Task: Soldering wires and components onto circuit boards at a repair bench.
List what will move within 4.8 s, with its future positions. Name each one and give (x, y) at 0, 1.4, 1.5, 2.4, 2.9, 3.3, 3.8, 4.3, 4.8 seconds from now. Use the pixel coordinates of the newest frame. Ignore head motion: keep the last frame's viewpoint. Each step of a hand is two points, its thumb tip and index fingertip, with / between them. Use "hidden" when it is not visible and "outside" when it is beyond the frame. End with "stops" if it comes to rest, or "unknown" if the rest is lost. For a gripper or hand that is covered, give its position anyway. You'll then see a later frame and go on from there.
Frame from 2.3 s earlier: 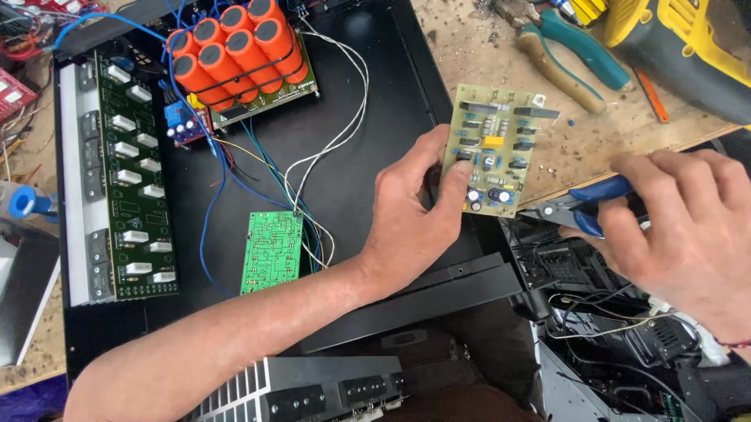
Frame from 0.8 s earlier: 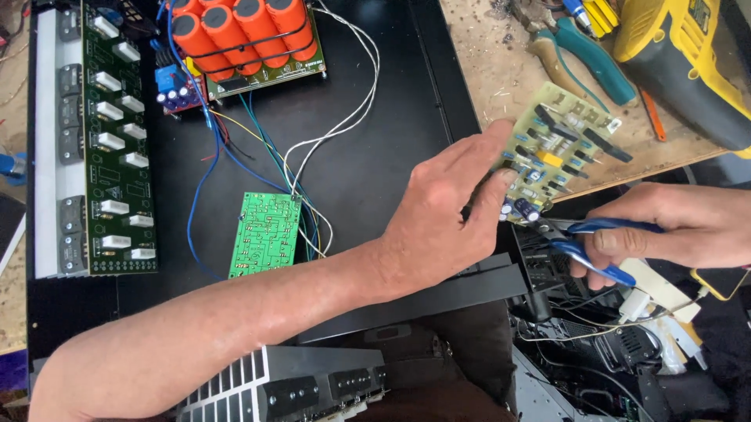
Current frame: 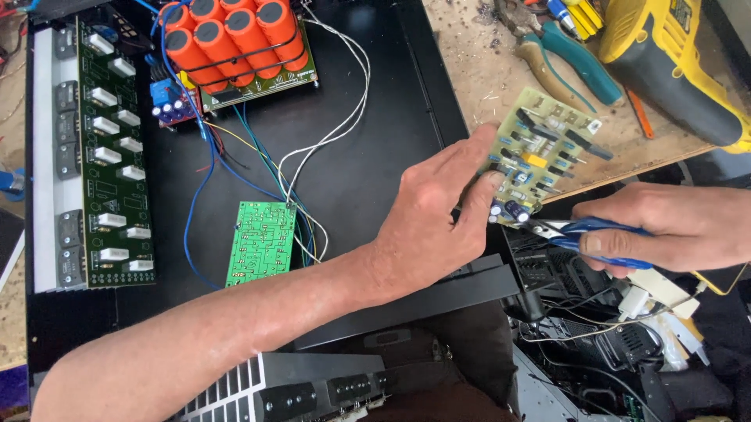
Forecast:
beige circuit board with capacitors: (537, 157) (538, 153) (539, 154) (513, 154) (514, 156) (524, 159) stops
blue-handled flush cutters: (577, 236) (571, 232) (572, 232) (581, 224) (575, 257) (568, 254) stops
left hand: (494, 179)/(493, 128) (496, 173)/(496, 121) (495, 171)/(499, 120) (486, 163)/(497, 155) (490, 165)/(497, 156) (496, 168)/(512, 141) (495, 175)/(496, 126) (495, 173)/(505, 129) (499, 171)/(505, 123)
right hand: (582, 246)/(605, 270) (571, 262)/(610, 250) (569, 263)/(611, 251) (569, 243)/(612, 230) (591, 264)/(563, 296) (587, 260)/(564, 290) (587, 253)/(590, 296) (589, 253)/(591, 287) (583, 254)/(599, 277)

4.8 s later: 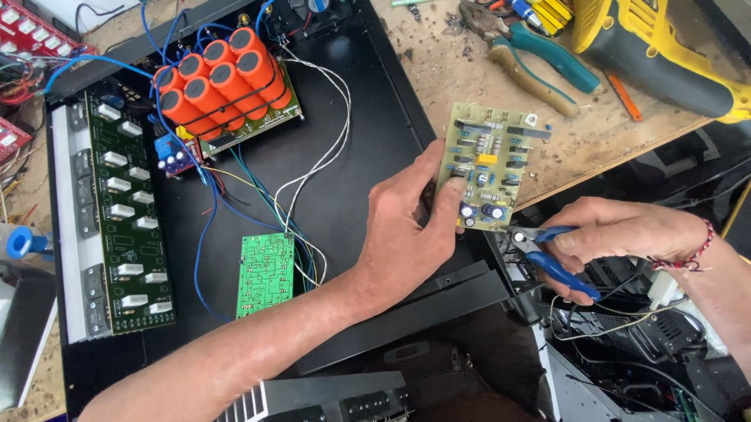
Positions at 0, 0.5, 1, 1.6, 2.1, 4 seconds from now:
beige circuit board with capacitors: (486, 166) (488, 167) (486, 166) (469, 161) (468, 156) (525, 69)
blue-handled flush cutters: (546, 249) (549, 251) (551, 250) (572, 158) (507, 141) (474, 195)
left hand: (458, 181)/(460, 133) (461, 183)/(461, 137) (460, 181)/(471, 144) (446, 170)/(456, 152) (452, 167)/(450, 138) (372, 129)/(397, 110)
right hand: (558, 250)/(581, 270) (559, 254)/(569, 286) (562, 252)/(566, 285) (553, 170)/(568, 180) (499, 153)/(521, 140) (573, 74)/(548, 42)

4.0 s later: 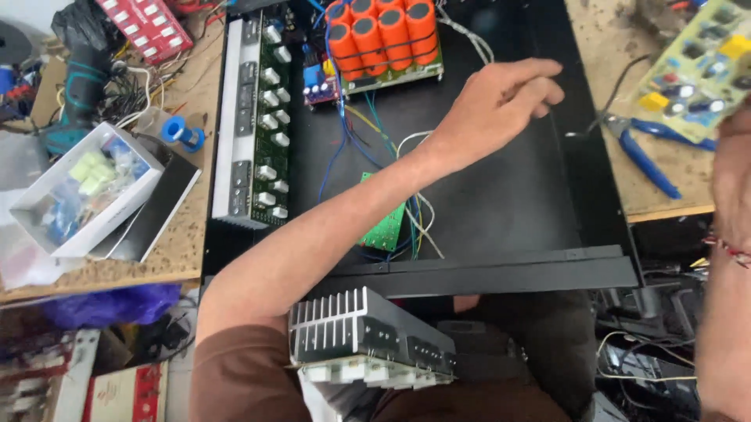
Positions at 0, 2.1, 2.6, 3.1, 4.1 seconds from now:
beige circuit board with capacitors: (702, 68) (499, 154) (487, 180) stops
small bright green circuit board: (383, 220) (383, 220) (378, 208) (438, 167) (480, 132)
right hand: outside/(744, 43) (510, 135)/(487, 107) (381, 202)/(375, 177) (452, 150)/(455, 135) (511, 121)/(513, 94)

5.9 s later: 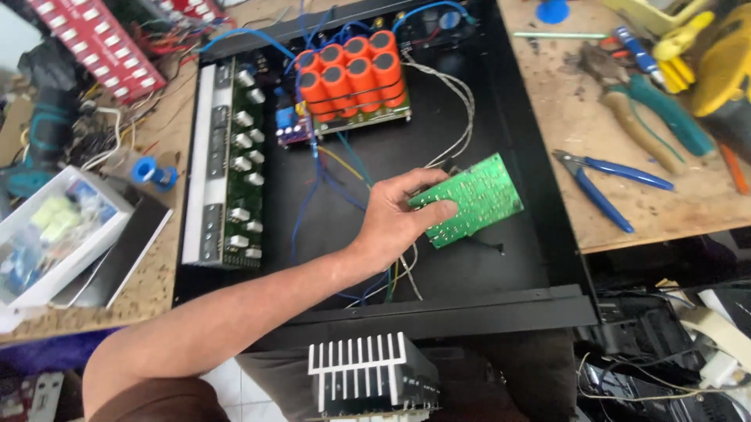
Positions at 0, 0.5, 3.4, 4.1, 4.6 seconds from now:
small bright green circuit board: (467, 200) (553, 203) (621, 181) (519, 191) (464, 208)
long green amplifier board with heatsink: (370, 377) (370, 377) (319, 131) (341, 118) (307, 161)
orange-handled soldering iron: hidden outside hidden (639, 121) (500, 117)
left hand: (457, 207)/(453, 177) (535, 204)/(537, 176) (300, 85)/(275, 86) (334, 103)/(352, 108) (404, 313)/(354, 201)

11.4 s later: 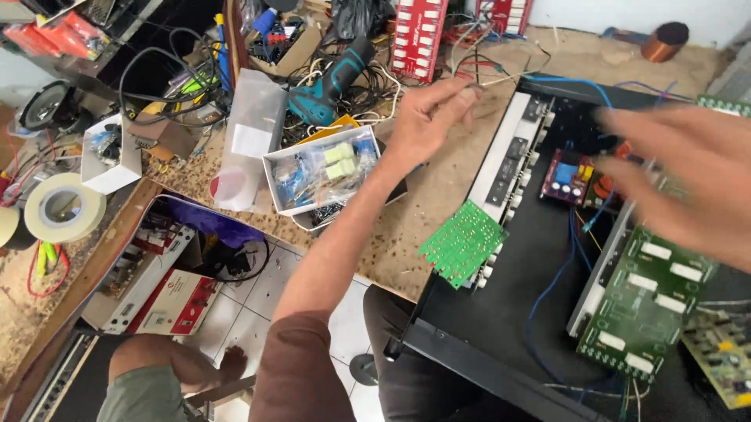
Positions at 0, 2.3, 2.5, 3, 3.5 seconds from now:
blue-handled flush cutters: hidden (589, 118) (466, 130) (419, 129) (424, 128)
thin black wire: (499, 77) (425, 124) (412, 122) (387, 115) (392, 111)
left hand: (470, 95)/(484, 97) (392, 167)/(401, 152) (386, 160)/(396, 145) (366, 150)/(374, 135) (365, 150)/(373, 134)
right hand: (562, 148)/(570, 115) (555, 141)/(563, 155) (442, 136)/(465, 156) (402, 125)/(419, 150) (412, 113)/(422, 148)

